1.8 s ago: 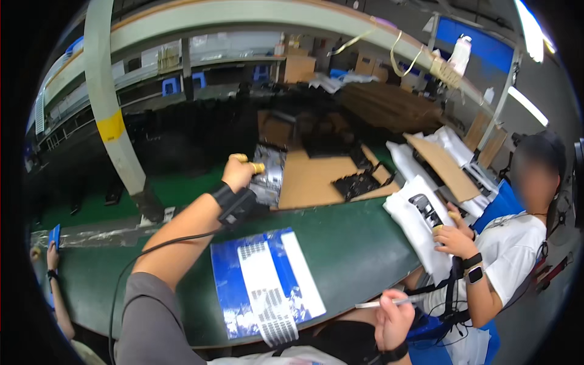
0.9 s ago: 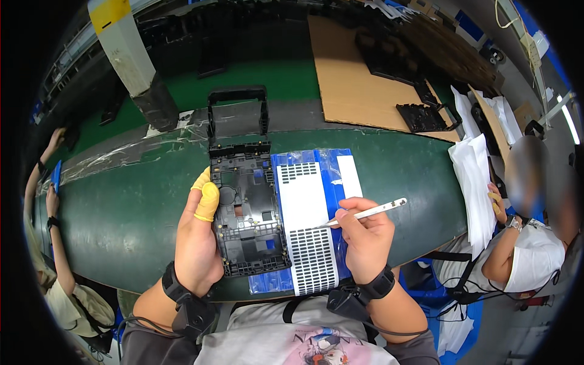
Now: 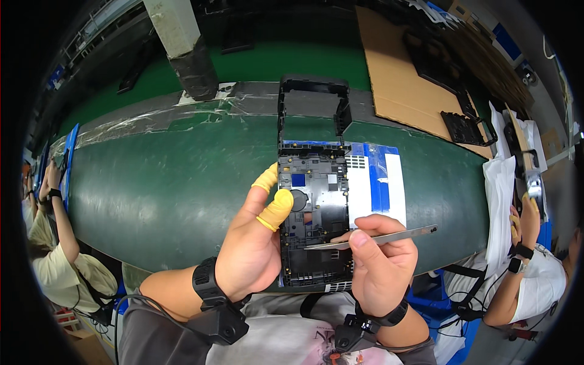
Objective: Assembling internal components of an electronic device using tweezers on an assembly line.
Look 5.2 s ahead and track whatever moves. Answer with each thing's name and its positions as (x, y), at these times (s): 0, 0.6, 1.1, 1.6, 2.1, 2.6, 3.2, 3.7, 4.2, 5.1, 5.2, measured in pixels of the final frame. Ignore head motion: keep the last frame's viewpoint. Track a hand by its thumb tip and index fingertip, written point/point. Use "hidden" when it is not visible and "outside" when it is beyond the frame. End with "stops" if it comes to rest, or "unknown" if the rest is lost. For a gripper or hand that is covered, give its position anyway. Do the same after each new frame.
metal tweezers: (372, 239) (372, 239) (374, 236) (395, 219) (400, 219) (377, 223) (374, 222) (437, 232) (464, 307) (411, 160) (411, 161)
black plastic device housing: (314, 193) (312, 192) (313, 191) (280, 159) (298, 178) (323, 199) (317, 199) (317, 185) (301, 46) (324, 24) (324, 24)
black plastic device housing: hidden (414, 96) (414, 96) (414, 96) (414, 96) (414, 96) (414, 96) (414, 96) (414, 96) (327, 145) (324, 153)
left hand: (288, 189)/(294, 163) (285, 188)/(294, 163) (310, 222)/(293, 161) (270, 184)/(250, 128) (269, 170)/(276, 147) (290, 190)/(303, 168) (291, 195)/(302, 168) (297, 203)/(298, 154) (341, 54)/(325, 37) (293, 118)/(307, 112) (284, 130)/(300, 124)
right hand: (355, 238)/(358, 219) (356, 237)/(360, 218) (354, 234)/(357, 215) (383, 214)/(388, 202) (386, 215)/(389, 203) (359, 222)/(363, 202) (355, 220)/(360, 200) (439, 229)/(440, 214) (468, 302)/(468, 297) (395, 157)/(397, 152) (394, 156)/(396, 151)

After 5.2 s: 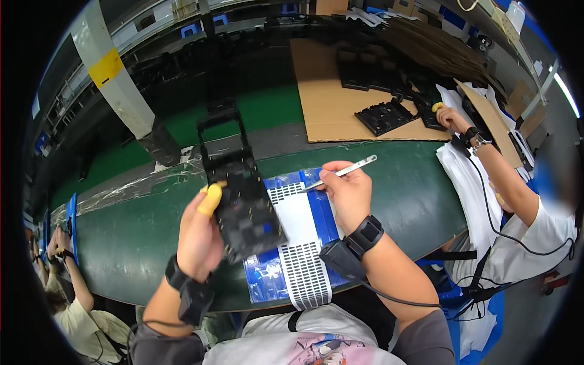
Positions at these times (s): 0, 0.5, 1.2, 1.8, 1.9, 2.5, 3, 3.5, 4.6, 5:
metal tweezers: (339, 173) (340, 177) (315, 245) (315, 243) (319, 241) (339, 175) (341, 179) (309, 230) (346, 226) (411, 227)
black plastic device housing: (237, 193) (247, 215) (255, 214) (251, 214) (252, 213) (213, 198) (244, 210) (260, 221) (257, 213) (267, 196)
left hand: (214, 183)/(228, 174) (212, 210)/(235, 201) (241, 221)/(239, 195) (244, 227)/(237, 194) (258, 244)/(237, 194) (185, 197)/(203, 180) (221, 204)/(231, 186) (233, 217)/(245, 197) (256, 242)/(236, 192) (253, 209)/(245, 170)
right hand: (320, 174)/(322, 169) (323, 177)/(324, 171) (300, 245)/(302, 231) (299, 244)/(303, 229) (300, 243)/(302, 228) (323, 174)/(324, 166) (326, 179)/(325, 171) (293, 232)/(295, 215) (343, 224)/(344, 210) (406, 222)/(408, 213)

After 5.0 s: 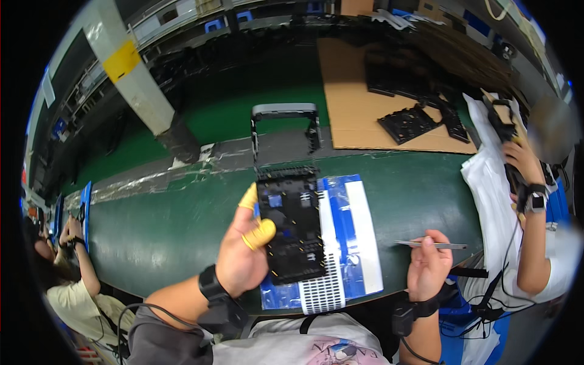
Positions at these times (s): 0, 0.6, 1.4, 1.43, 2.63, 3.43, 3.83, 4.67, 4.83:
metal tweezers: (431, 245) (418, 242) (368, 218) (360, 217) (339, 208) (316, 238) (325, 227) (346, 187) (344, 191)
black plastic device housing: (289, 203) (148, 143) stops
black plastic device housing: (412, 122) (412, 122) (258, 183) (252, 189) (253, 204) (261, 213) (262, 207) (239, 202) (248, 210)
left hand: (274, 215)/(269, 174) (379, 105)/(373, 104) (241, 182)/(249, 167) (232, 191)/(241, 176) (231, 212)/(244, 197) (236, 220)/(252, 204) (262, 254)/(246, 198) (220, 204)/(230, 191) (226, 203)/(246, 193)
right hand: (426, 239)/(429, 230) (408, 237)/(411, 230) (350, 219)/(352, 210) (338, 216)/(340, 208) (329, 207)/(329, 195) (301, 242)/(304, 225) (317, 226)/(318, 210) (331, 186)/(331, 178) (333, 189)/(333, 180)

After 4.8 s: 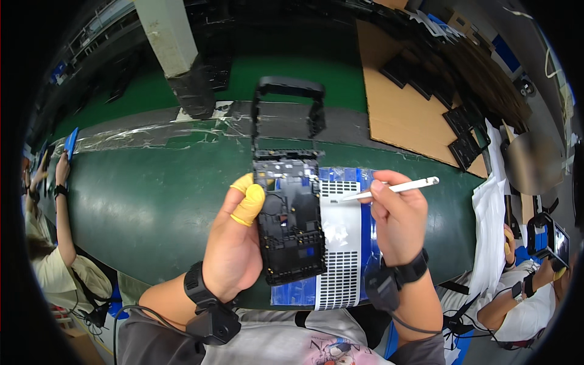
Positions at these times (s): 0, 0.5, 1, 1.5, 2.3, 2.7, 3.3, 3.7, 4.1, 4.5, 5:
metal tweezers: (387, 191) (355, 227) (359, 228) (356, 226) (361, 226) (443, 262) (456, 306) (429, 240) (388, 185) (389, 185) (372, 243)
black plastic device housing: (288, 196) (298, 210) (301, 209) (298, 208) (296, 206) (309, 102) (286, 63) stops
black plastic device housing: hidden hidden (409, 115) (409, 115) (409, 115) (409, 115) (409, 121) (319, 125) (285, 177) (289, 178) (309, 202)
left hand: (258, 182)/(279, 171) (265, 199)/(283, 188) (266, 198)/(286, 190) (265, 198)/(284, 190) (287, 219)/(288, 188) (309, 94)/(311, 87) (397, 104)/(382, 99) (293, 113)/(298, 102) (252, 167)/(253, 139) (259, 176)/(259, 146) (284, 200)/(287, 173)
right hand: (377, 186)/(376, 175) (339, 223)/(342, 208) (340, 228)/(344, 208) (337, 226)/(341, 207) (352, 221)/(354, 204) (444, 258)/(445, 249) (458, 301)/(459, 294) (420, 235)/(420, 225) (372, 180)/(373, 174) (373, 179)/(374, 171) (358, 242)/(360, 221)

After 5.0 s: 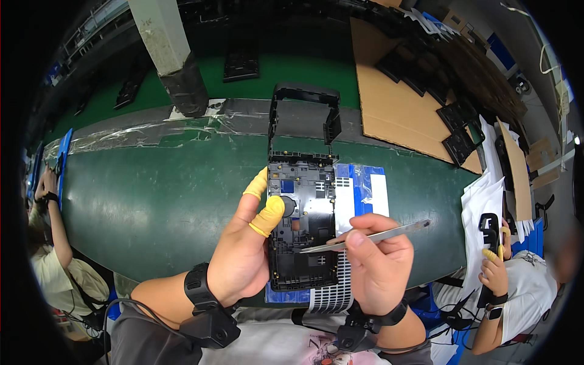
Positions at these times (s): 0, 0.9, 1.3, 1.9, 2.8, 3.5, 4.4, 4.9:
metal tweezers: (367, 239) (360, 234) (376, 179) (376, 178) (359, 219) (360, 220) (454, 316) (454, 278)
black plastic device housing: (303, 199) (303, 194) (246, 154) (268, 174) (297, 198) (298, 197) (315, 56) (315, 56)
black plastic device housing: hidden hidden hidden hidden hidden (424, 131) (426, 134) (375, 117)
left hand: (278, 197)/(281, 170) (293, 254)/(275, 164) (221, 160)/(212, 123) (232, 159)/(245, 141) (267, 194)/(283, 170) (292, 227)/(280, 172) (421, 118)/(400, 115) (364, 102)/(363, 97)
right hand: (353, 238)/(354, 218) (352, 230)/(351, 211) (361, 172)/(363, 163) (360, 173)/(359, 165) (346, 213)/(348, 197) (342, 218)/(345, 199) (456, 312)/(458, 306) (454, 272)/(457, 263)

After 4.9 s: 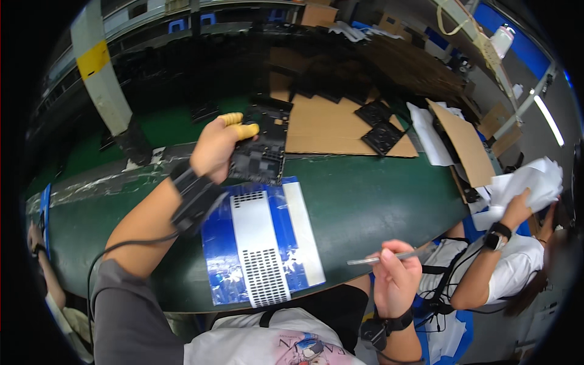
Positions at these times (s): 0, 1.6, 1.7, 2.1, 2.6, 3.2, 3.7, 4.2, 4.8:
metal tweezers: (388, 257) (260, 240) (261, 241) (258, 245) (273, 231) (294, 185) (290, 193) (256, 236) (255, 232)
black plastic device housing: (262, 135) (205, 210) (205, 210) (203, 211) (205, 207) (192, 209) (193, 212) (204, 220) hidden
left hand: (255, 126)/(257, 121) (197, 226)/(202, 207) (196, 226)/(202, 207) (196, 227)/(198, 206) (215, 258)/(198, 201) (174, 207)/(198, 200) (181, 211)/(198, 201) (187, 221)/(204, 205) unknown
right hand: (386, 251)/(388, 242) (251, 244)/(253, 231) (250, 244)/(252, 231) (248, 247)/(251, 233) (269, 227)/(271, 213) (280, 183)/(281, 176) (283, 193)/(284, 184) (245, 235)/(248, 220) (242, 230)/(245, 217)

